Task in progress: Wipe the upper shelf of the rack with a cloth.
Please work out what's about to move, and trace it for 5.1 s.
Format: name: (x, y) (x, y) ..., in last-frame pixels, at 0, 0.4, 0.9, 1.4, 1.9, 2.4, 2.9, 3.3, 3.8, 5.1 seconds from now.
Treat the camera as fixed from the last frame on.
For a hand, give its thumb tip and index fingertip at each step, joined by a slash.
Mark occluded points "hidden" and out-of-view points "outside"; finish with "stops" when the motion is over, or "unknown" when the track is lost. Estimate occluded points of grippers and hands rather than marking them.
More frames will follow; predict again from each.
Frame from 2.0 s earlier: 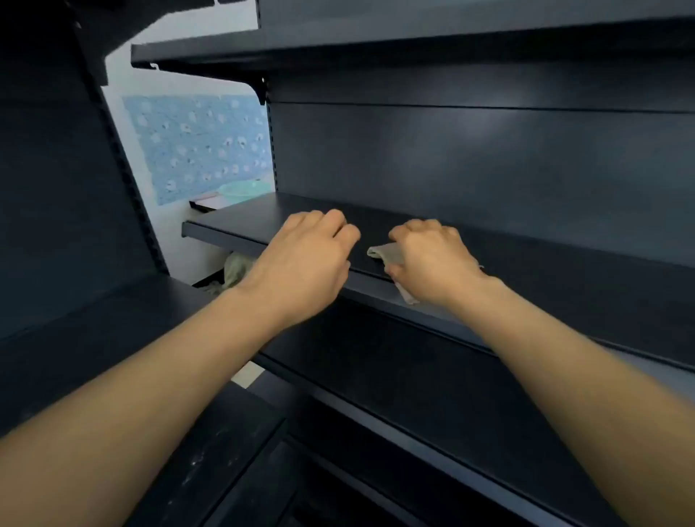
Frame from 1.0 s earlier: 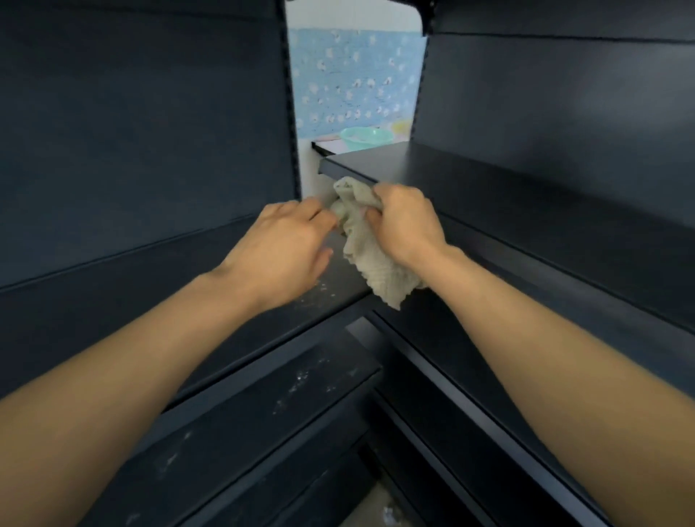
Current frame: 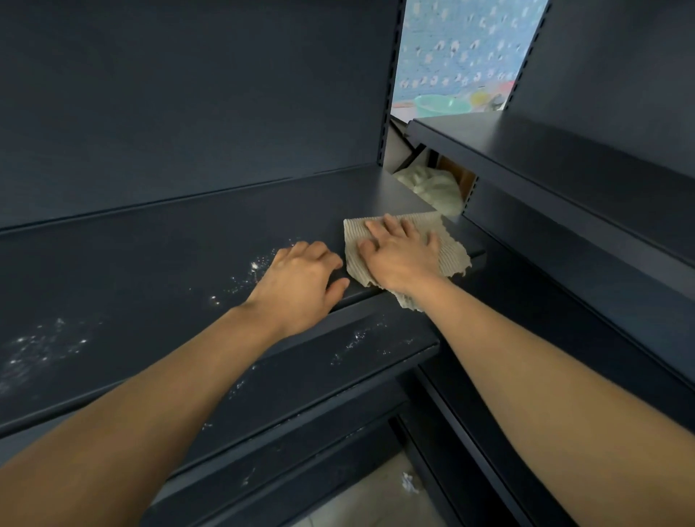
beige ribbed cloth: (404, 255) (391, 227) (388, 224) (386, 253) (273, 279) (309, 244) (379, 209) (341, 221) (207, 288) (263, 230)
left hand: (346, 279)/(339, 265) (342, 277)/(331, 275) (343, 272)/(333, 273) (303, 281)/(297, 284) (177, 297)/(185, 299) (231, 251)/(236, 252) (312, 257)/(310, 257) (290, 266)/(290, 266) (91, 345)/(108, 337) (173, 299)/(178, 291)
right hand: (364, 236)/(368, 215) (356, 219)/(353, 199) (353, 219)/(349, 200) (348, 242)/(346, 219) (226, 275)/(230, 245) (265, 240)/(264, 218) (350, 201)/(343, 187) (310, 217)/(302, 200) (153, 296)/(148, 267) (224, 227)/(222, 209)

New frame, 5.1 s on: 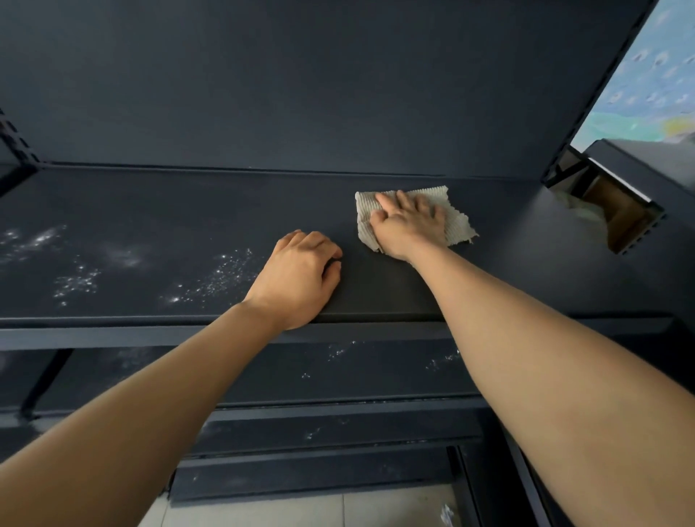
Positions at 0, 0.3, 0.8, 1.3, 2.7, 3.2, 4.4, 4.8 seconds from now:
beige ribbed cloth: (412, 221) (409, 233) (349, 255) (269, 255) (245, 251) (201, 281) (182, 213) (183, 239)
left hand: (334, 260)/(336, 255) (332, 258)/(334, 257) (200, 274)/(213, 267) (135, 263)/(154, 259) (61, 265)/(87, 263) (15, 281)/(47, 274) (28, 251)/(49, 247) outside/(22, 259)
right hand: (381, 209)/(379, 192) (378, 223)/(377, 203) (310, 245)/(316, 220) (226, 247)/(235, 219) (201, 245)/(215, 217) (155, 262)/(178, 233) (141, 208)/(155, 186) (138, 231)/(158, 205)

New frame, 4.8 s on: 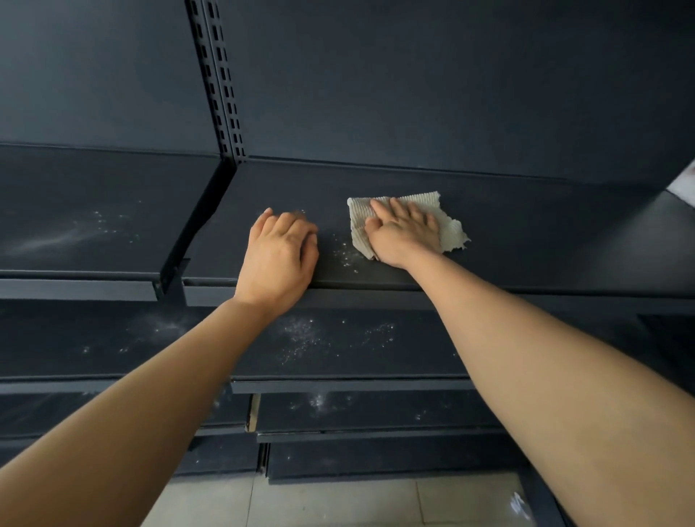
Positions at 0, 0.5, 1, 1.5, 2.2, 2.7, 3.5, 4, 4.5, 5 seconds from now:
beige ribbed cloth: (404, 226) (342, 246) (359, 231) (322, 204) (331, 238) (280, 230) (271, 219) (294, 258) (291, 262) (280, 238)
left hand: (309, 235)/(309, 235) (238, 242)/(246, 238) (242, 236)/(244, 241) (241, 235)/(246, 241) (209, 242)/(221, 243) (180, 240)/(196, 229) (181, 241)/(198, 234) (164, 254)/(183, 243) (166, 253)/(183, 241) (163, 238)/(184, 226)
right hand: (375, 217)/(375, 196) (310, 229)/(320, 206) (326, 216)/(336, 195) (292, 196)/(293, 178) (296, 226)/(306, 205) (243, 219)/(255, 197) (235, 208)/(244, 190) (256, 240)/(274, 217) (250, 242)/(269, 219) (241, 221)/(252, 198)

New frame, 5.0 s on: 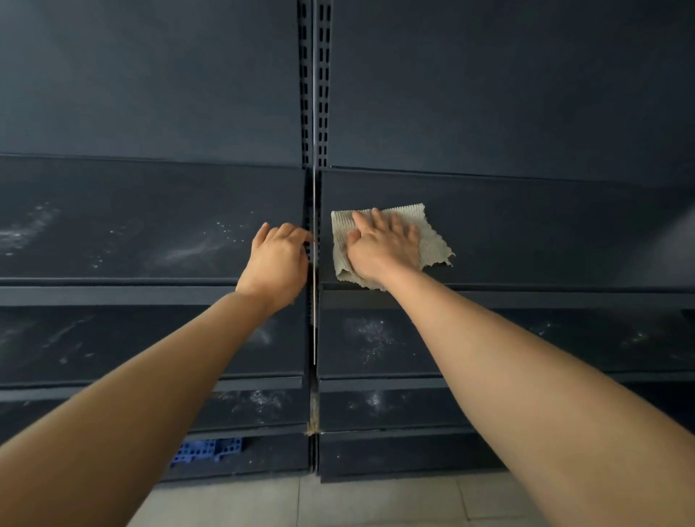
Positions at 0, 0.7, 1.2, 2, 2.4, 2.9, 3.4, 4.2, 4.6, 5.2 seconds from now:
beige ribbed cloth: (388, 243) (372, 225) (329, 244) (279, 216) (278, 195) (268, 218) (175, 260) (210, 216) (178, 229) (194, 245)
left hand: (295, 246)/(306, 234) (295, 249)/(307, 235) (196, 249)/(215, 237) (177, 228)/(192, 217) (170, 230)/(188, 225) (161, 230)/(180, 227) (51, 246)/(77, 237) (84, 222)/(104, 216) (67, 227)/(84, 219) (15, 235)/(42, 224)
right hand: (356, 229)/(357, 207) (343, 213)/(345, 195) (295, 221)/(295, 226) (238, 206)/(245, 190) (241, 186)/(246, 174) (228, 210)/(239, 192) (137, 213)/(143, 231) (170, 200)/(188, 182) (128, 217)/(151, 195) (148, 228)/(175, 205)

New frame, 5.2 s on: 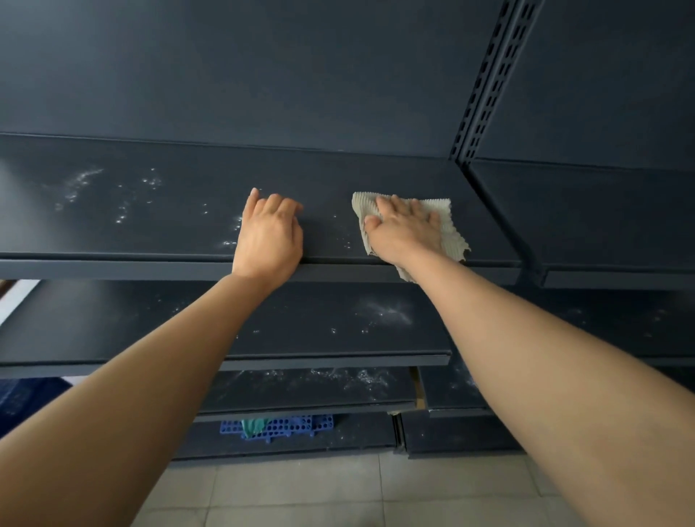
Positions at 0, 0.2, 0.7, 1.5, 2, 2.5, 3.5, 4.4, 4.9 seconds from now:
beige ribbed cloth: (408, 230) (350, 229) (376, 230) (361, 197) (314, 217) (300, 229) (287, 201) (263, 209) (193, 229)
left hand: (285, 218)/(292, 209) (250, 218)/(259, 206) (290, 214)/(301, 207) (284, 215)/(291, 212) (192, 217)/(207, 212) (172, 216)/(187, 210) (183, 209)/(193, 212) (144, 210)/(162, 207) (76, 217)/(98, 213)
right hand: (376, 214)/(382, 193) (316, 213)/(326, 192) (343, 208)/(354, 189) (330, 183)/(340, 170) (277, 204)/(294, 183) (266, 206)/(283, 189) (250, 187)/(268, 168) (222, 198)/(241, 177) (145, 207)/(175, 185)

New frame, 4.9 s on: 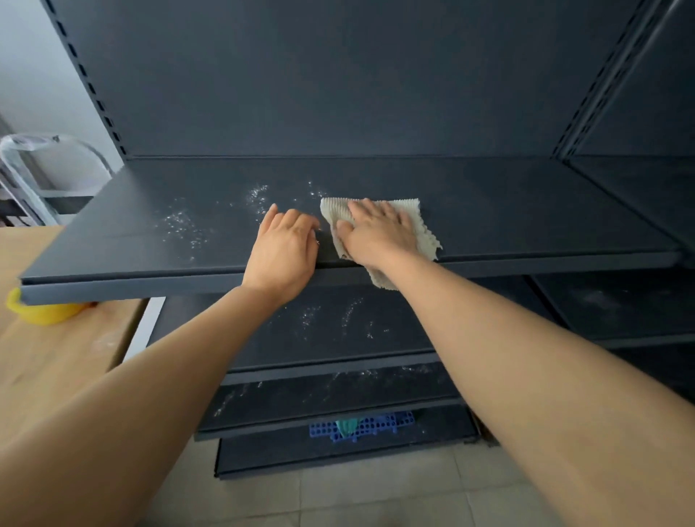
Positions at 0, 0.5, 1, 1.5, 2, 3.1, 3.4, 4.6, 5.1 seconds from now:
beige ribbed cloth: (379, 236) (415, 225) (352, 191) (342, 195) (339, 221) (302, 189) (290, 197) (248, 213) (230, 186)
left hand: (304, 230)/(311, 226) (310, 215)/(315, 213) (304, 216)/(308, 214) (300, 219)/(305, 218) (245, 237)/(257, 234) (226, 221)/(232, 218) (221, 221)/(229, 221) (138, 213)/(150, 211) (142, 210)/(152, 214)
right hand: (345, 218)/(353, 196) (379, 211)/(394, 191) (321, 184)/(326, 167) (314, 187)/(312, 170) (303, 212)/(310, 191) (267, 181)/(273, 165) (258, 189)/(259, 172) (202, 203)/(226, 183) (189, 180)/(201, 164)

